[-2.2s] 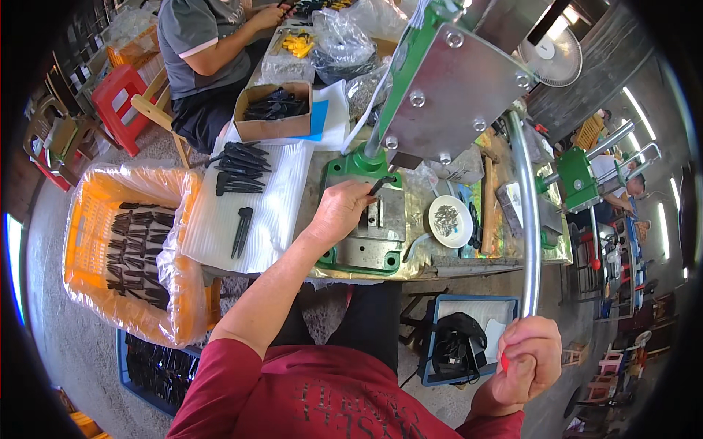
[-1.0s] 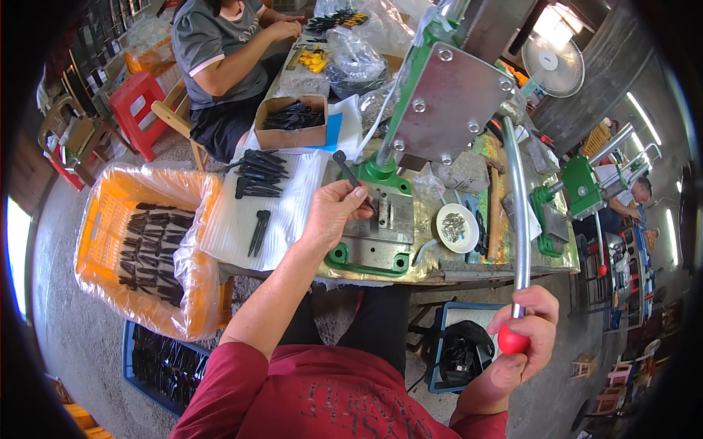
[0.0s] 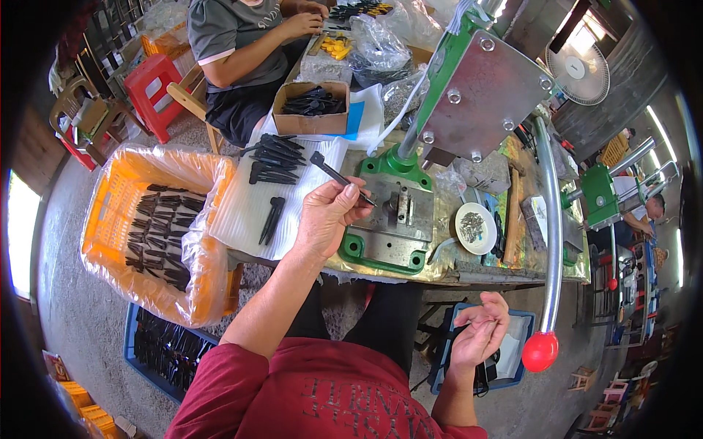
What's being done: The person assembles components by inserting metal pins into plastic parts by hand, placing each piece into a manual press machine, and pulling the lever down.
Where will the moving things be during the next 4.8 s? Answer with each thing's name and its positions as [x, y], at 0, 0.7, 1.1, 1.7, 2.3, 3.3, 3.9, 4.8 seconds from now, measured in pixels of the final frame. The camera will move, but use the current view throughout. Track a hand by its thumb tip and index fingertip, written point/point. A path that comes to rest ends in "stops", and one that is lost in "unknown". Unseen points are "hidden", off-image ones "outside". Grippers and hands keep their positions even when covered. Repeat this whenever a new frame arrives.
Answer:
black plastic stem: [343, 180] [314, 182] [302, 185] [279, 204] [285, 221] stops
black plastic stem: [272, 179] [272, 179] [272, 179] [272, 179] [272, 179] [369, 286] [361, 259] [353, 269]
left hand: [354, 186]/[362, 183] [327, 183]/[333, 182] [317, 186]/[321, 187] [284, 218]/[276, 211] [275, 190]/[273, 184] [367, 293]/[374, 279] [372, 266]/[376, 264] [362, 275]/[365, 274]
right hand: [494, 321]/[491, 302] [466, 311]/[459, 299] [461, 309]/[453, 297] [456, 304]/[449, 292] [452, 300]/[445, 290] [385, 294]/[391, 284] [448, 244]/[450, 242] [446, 232]/[447, 226]

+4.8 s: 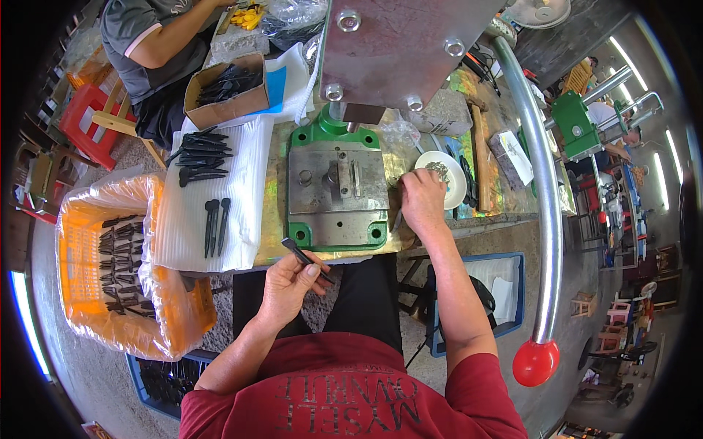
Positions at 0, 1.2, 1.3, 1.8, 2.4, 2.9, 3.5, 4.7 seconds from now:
black plastic stem: [308, 260] [309, 269] [308, 266] [310, 263] [310, 237] [313, 233] [313, 234] [310, 163]
left hand: [318, 265]/[322, 263] [319, 272]/[324, 270] [319, 270]/[323, 267] [319, 268]/[324, 265] [321, 239]/[327, 239] [317, 226]/[327, 226] [323, 231]/[329, 231] [320, 164]/[322, 162]
right hand: [407, 190]/[407, 183] [409, 187]/[408, 183] [409, 181]/[410, 182] [418, 168]/[420, 172] [405, 198]/[416, 192] [358, 248]/[373, 240] [357, 253]/[371, 245] [376, 245]/[384, 242]

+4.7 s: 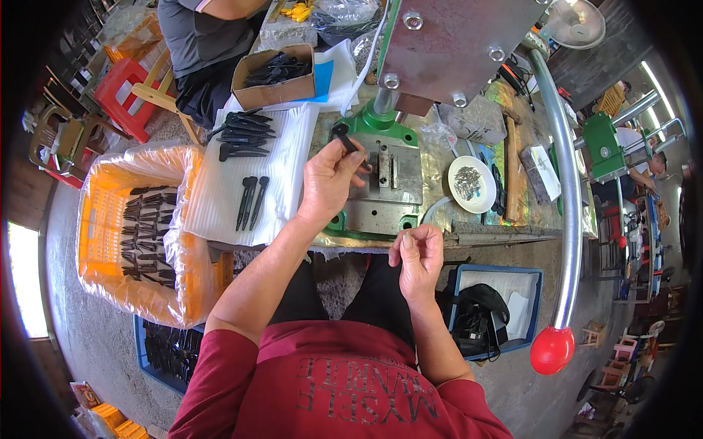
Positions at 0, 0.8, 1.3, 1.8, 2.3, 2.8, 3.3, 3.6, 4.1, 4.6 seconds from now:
steel press lever with red knob: [570, 189] [570, 189] [570, 189] [575, 191] [581, 184] [511, 158] [530, 171] [576, 178] [512, 159] [562, 177]
black plastic stem: [353, 150] [366, 144] [384, 144] stops
left hand: [362, 153]/[364, 151] [373, 146]/[373, 144] [382, 153]/[380, 142] [381, 152]/[382, 144] [384, 154]/[384, 143] [388, 157]/[386, 143] [386, 156]/[385, 143] [383, 154]/[386, 141] [383, 150]/[385, 138] [383, 148]/[384, 136]
right hand: [407, 236]/[414, 234] [424, 252]/[429, 251] [553, 297]/[547, 265] [546, 383]/[556, 331] [596, 357]/[566, 341] [450, 258]/[459, 263] [475, 292]/[487, 297] [561, 339]/[551, 332] [439, 260]/[454, 266] [512, 348]/[521, 331]

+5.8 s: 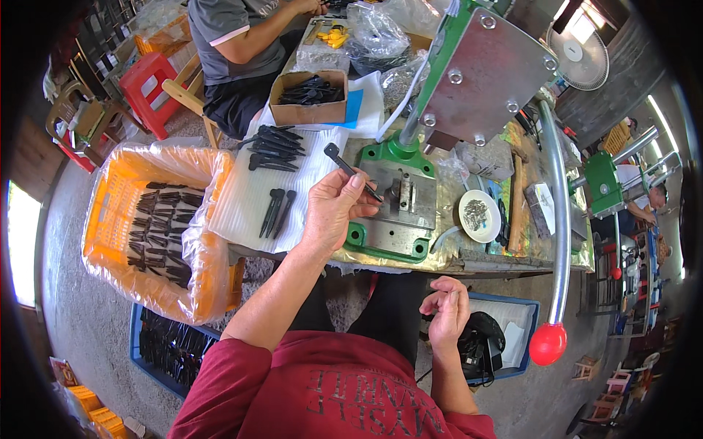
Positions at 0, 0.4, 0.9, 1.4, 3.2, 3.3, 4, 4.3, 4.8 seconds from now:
black plastic stem: [354, 175] [282, 165] [266, 204] stops
black plastic stem: [272, 167] [272, 167] [272, 167] [272, 167] [369, 254] [370, 254] [363, 257] [363, 259] [364, 262]
left hand: [358, 176]/[366, 178] [295, 171]/[295, 166] [271, 212]/[263, 206] [275, 170]/[275, 160] [375, 257]/[378, 257] [375, 258]/[377, 257] [369, 261]/[371, 258] unknown
right hand: [457, 292]/[440, 286] [446, 287]/[432, 285] [437, 285]/[425, 283] [432, 283]/[420, 282] [454, 228]/[456, 224] [453, 225]/[455, 221] [458, 218]/[458, 212] [451, 220]/[449, 213] [453, 216]/[452, 210]

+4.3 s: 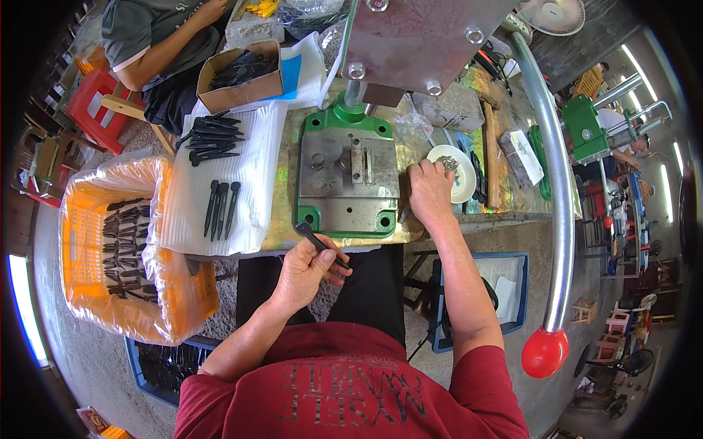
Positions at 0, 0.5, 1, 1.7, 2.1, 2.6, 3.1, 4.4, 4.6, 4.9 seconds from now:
black plastic stem: [322, 246] [323, 249] [323, 250] [323, 250] [323, 251] [331, 246] [340, 240] [385, 208] [380, 206] [374, 212]
right hand: [418, 182]/[416, 175] [421, 178]/[419, 171] [416, 176]/[413, 170] [436, 174]/[434, 170] [435, 182]/[433, 180] [434, 186]/[433, 184] [430, 190]/[426, 193] [407, 208]/[401, 209] [404, 210]/[397, 212] [394, 218]/[391, 222]

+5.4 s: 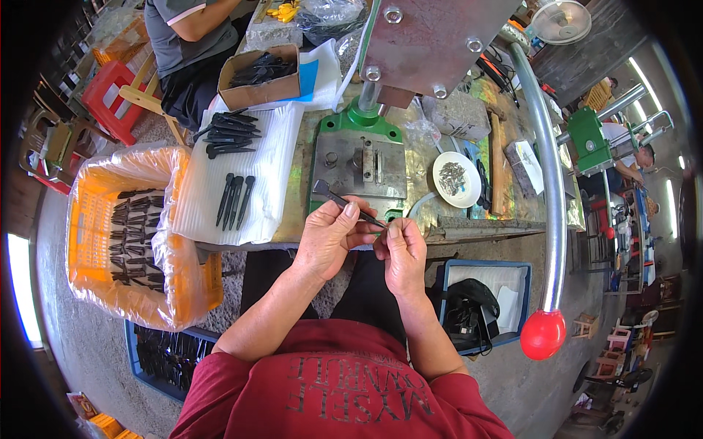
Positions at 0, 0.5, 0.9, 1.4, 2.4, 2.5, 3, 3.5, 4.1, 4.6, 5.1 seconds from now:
steel press lever with red knob: [554, 184] [554, 184] [554, 184] [554, 184] [554, 184] [554, 184] [554, 184] [554, 184] [554, 184] [552, 172] [560, 170]
black plastic stem: [350, 206] [350, 207] [349, 214] [349, 214] [344, 141] [344, 139] [344, 138] [364, 139] [369, 140] stops
left hand: [353, 204]/[364, 203] [353, 206]/[363, 205] [360, 220]/[367, 217] [359, 218]/[363, 214] [350, 144]/[352, 141] [350, 141]/[353, 138] [351, 140]/[353, 139] [366, 143]/[363, 137] [367, 148]/[364, 144] stops
right hand: [396, 224]/[388, 230] [394, 226]/[388, 232] [392, 229]/[387, 238] [390, 223]/[385, 231] [398, 236]/[394, 242] [399, 235]/[395, 242] [401, 239]/[397, 246] [408, 240]/[405, 246] [560, 318]/[564, 273] [553, 348]/[539, 315] [600, 323]/[557, 325]

